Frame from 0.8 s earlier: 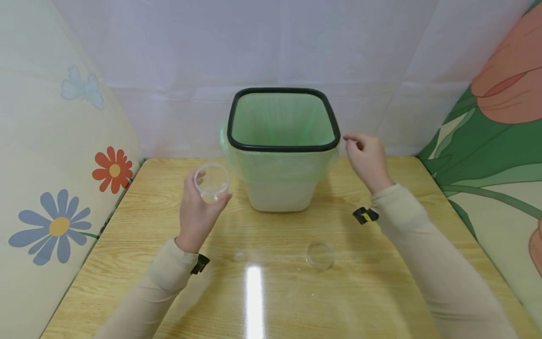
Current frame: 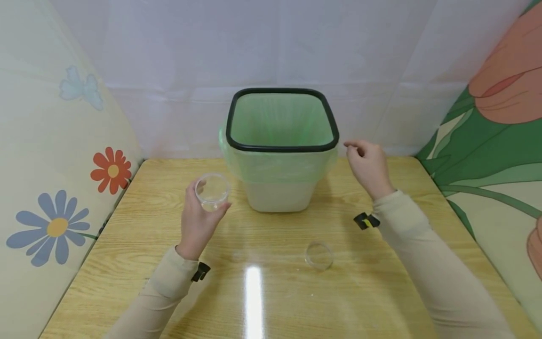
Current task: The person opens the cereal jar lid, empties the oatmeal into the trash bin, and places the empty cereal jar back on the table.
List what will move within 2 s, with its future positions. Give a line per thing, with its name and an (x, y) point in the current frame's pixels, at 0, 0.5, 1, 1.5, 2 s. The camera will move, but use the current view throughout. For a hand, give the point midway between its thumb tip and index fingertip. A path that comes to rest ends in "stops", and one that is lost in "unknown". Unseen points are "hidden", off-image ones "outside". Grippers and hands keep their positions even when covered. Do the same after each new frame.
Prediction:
clear plastic cereal jar: (213, 192) (216, 198) (222, 206) (226, 212) hidden
left hand: (227, 193) (229, 199) (235, 206) (239, 214) unknown
right hand: (359, 145) (357, 150) (357, 154) (358, 156) unknown

